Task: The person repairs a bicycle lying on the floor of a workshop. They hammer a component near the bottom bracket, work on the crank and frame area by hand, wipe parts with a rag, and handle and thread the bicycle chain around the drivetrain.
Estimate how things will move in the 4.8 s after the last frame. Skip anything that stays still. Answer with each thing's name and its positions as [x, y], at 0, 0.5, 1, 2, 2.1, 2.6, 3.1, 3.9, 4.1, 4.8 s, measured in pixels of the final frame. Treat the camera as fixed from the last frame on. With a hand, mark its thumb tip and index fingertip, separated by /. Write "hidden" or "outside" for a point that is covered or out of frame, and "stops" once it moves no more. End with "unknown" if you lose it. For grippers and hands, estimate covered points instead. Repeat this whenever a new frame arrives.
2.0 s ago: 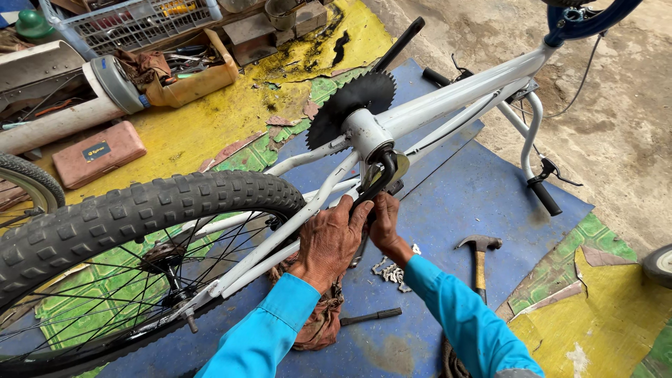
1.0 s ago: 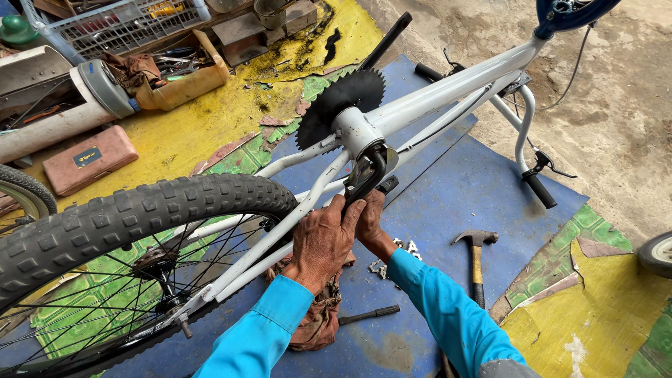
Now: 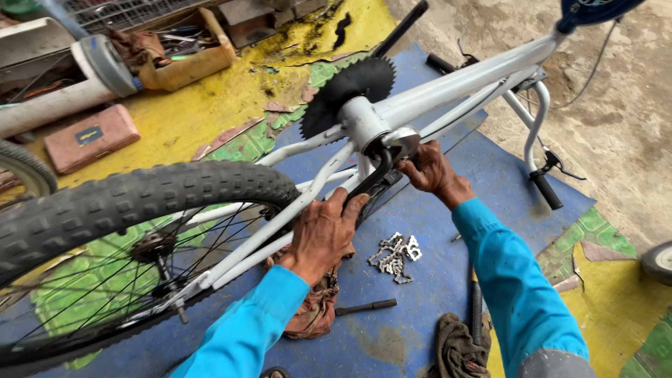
silver adjustable wrench: [402, 149] [417, 162] [450, 294] [443, 289] stops
black crankset with chainring: [383, 163] [382, 159] [384, 160] [393, 143] [396, 143] [396, 142] [396, 142] [392, 154] [385, 157] [385, 157]
dirty red rag: [311, 305] [311, 305] [311, 305] [311, 305] [311, 305] [311, 305] [311, 305] [311, 305] [311, 305] [302, 291]
left hand: [365, 207]/[353, 203] [362, 200]/[344, 208] [375, 220]/[356, 200] [323, 243]/[316, 242] [324, 245]/[316, 242] [271, 293]/[274, 281] [286, 292]/[287, 284] [320, 323]/[321, 316] [318, 300]/[317, 295] [310, 275]/[300, 273]
right hand: [396, 165]/[400, 164] [414, 174]/[414, 184] [423, 250]/[435, 269] [484, 114]/[492, 96] [486, 109]/[501, 83] [382, 226]/[384, 210] [457, 160]/[479, 112] [474, 137]/[491, 86] [408, 230]/[409, 219] [308, 255]/[314, 257]

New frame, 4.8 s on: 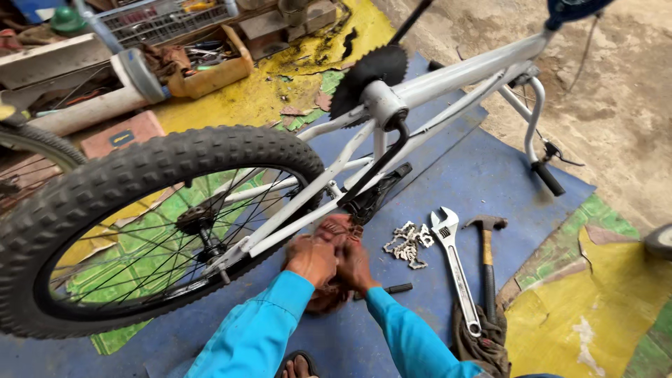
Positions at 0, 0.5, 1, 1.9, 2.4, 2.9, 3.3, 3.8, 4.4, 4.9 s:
dirty red rag: [331, 257] [370, 232] [378, 239] [346, 251] [346, 251] [346, 251] [346, 251] [346, 251] [346, 251] [293, 249]
left hand: [332, 257]/[320, 257] [345, 205]/[337, 211] [366, 211]/[347, 222] [327, 193]/[320, 174] [332, 175]/[322, 186] [331, 178]/[324, 181] [337, 184]/[333, 169] [369, 224]/[365, 200] [371, 225]/[367, 200] [376, 233]/[373, 209]
right hand: [328, 239]/[333, 242] [343, 233]/[335, 222] [374, 211]/[369, 203] [423, 158]/[428, 149] [347, 199]/[341, 201] [385, 183]/[388, 179] [373, 189]/[375, 187] [389, 181]/[391, 179] [346, 229]/[352, 218] [333, 246]/[334, 234]

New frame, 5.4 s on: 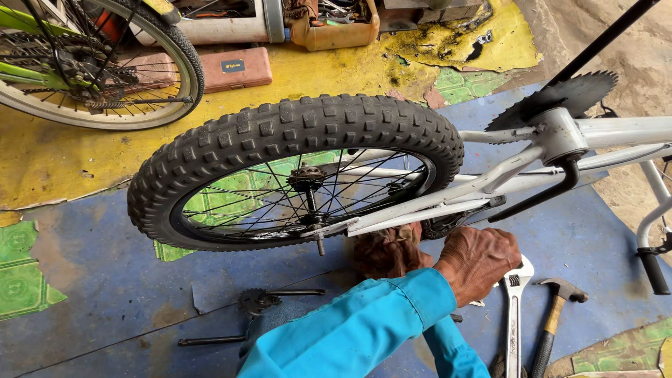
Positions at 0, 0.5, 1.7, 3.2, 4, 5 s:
black crankset with chainring: [571, 174] [571, 174] [564, 175] [556, 176] [598, 181] [538, 169]
dirty red rag: [388, 252] [401, 251] [489, 309] stops
left hand: [482, 263]/[489, 244] [477, 262]/[483, 239] [471, 237]/[486, 206] [563, 290]/[578, 255] [594, 284]/[617, 245] [608, 326]/[635, 295]
right hand: [388, 254]/[391, 241] [401, 254]/[405, 240] [494, 220]/[509, 214] [468, 232]/[481, 216] [485, 241]/[481, 203] [527, 215]/[533, 190]

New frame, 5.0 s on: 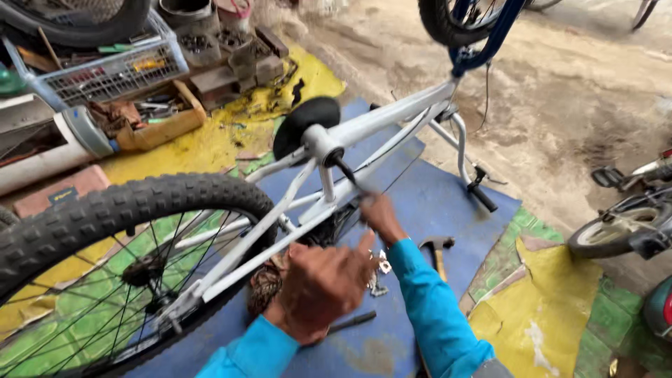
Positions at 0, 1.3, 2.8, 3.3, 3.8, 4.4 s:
dirty red rag: [271, 286] [294, 287] [273, 287] stops
left hand: [374, 262]/[370, 233] [295, 295]/[294, 289] [337, 307]/[336, 298] [328, 302]/[327, 303] [321, 301]/[322, 296] [316, 295]/[316, 292]
right hand: [362, 204]/[357, 184] [303, 278]/[303, 269] [368, 267]/[379, 261] [365, 267]/[373, 264] [365, 271]/[368, 269] [363, 283]/[372, 274]

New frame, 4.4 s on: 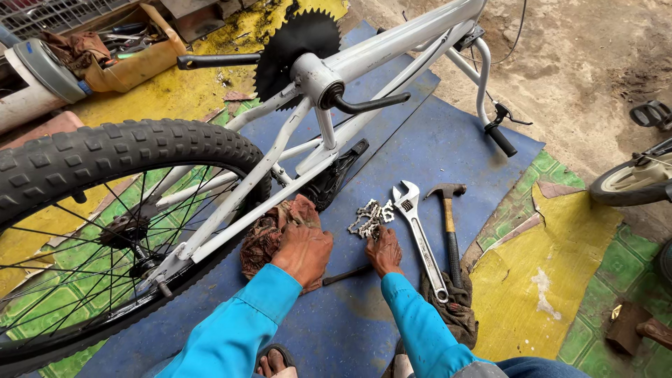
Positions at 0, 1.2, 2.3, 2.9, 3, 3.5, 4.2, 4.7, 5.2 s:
silver bicycle chain: [372, 218] [357, 218] [371, 158] [318, 214] [323, 216] [324, 245] [350, 227] [355, 164] [366, 157]
left hand: [317, 250]/[317, 247] [332, 239]/[333, 209] [358, 181]/[355, 177] [307, 164]/[308, 158] [299, 157]/[299, 149] [314, 183]/[308, 170] [341, 223]/[336, 203] [334, 167]/[331, 159] [350, 169]/[345, 164]
right hand: [367, 234]/[376, 225] [350, 206]/[354, 207] [430, 131]/[418, 120] [326, 258]/[318, 240] [333, 264]/[320, 248] [336, 268]/[340, 273] [356, 225]/[359, 226] [383, 176]/[362, 161] [339, 193]/[344, 163]

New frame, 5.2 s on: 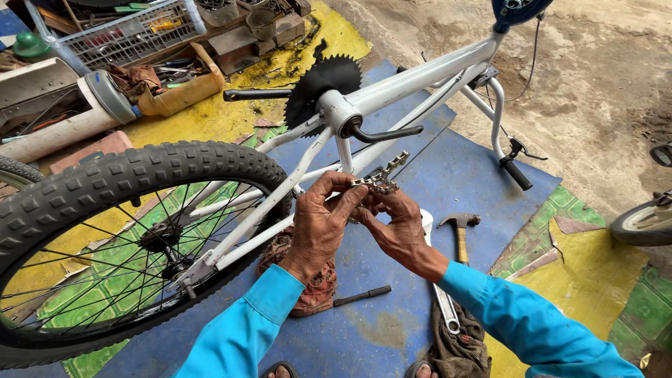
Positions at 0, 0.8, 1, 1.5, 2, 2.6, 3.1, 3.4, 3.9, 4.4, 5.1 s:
silver bicycle chain: [378, 182] [378, 193] [382, 179] [366, 152] [352, 211] [329, 233] [384, 231] [394, 198] [376, 209] [370, 196] [355, 184]
left hand: [363, 191]/[359, 187] [361, 189]/[359, 186] [337, 174]/[335, 178] [295, 155]/[287, 163] [335, 172]/[334, 169] [323, 178]/[317, 172] [372, 231]/[370, 255] [360, 233]/[326, 250] [346, 201]/[343, 222] [343, 193]/[340, 207] [306, 171]/[309, 198]
right hand: [353, 214]/[358, 187] [378, 215]/[369, 208] [401, 194]/[396, 198] [454, 156]/[448, 162] [382, 212]/[383, 210] [345, 269]/[340, 262] [399, 221]/[394, 225] [440, 150]/[429, 168] [403, 202]/[404, 222] [393, 186]/[394, 209] [398, 190]/[399, 213]

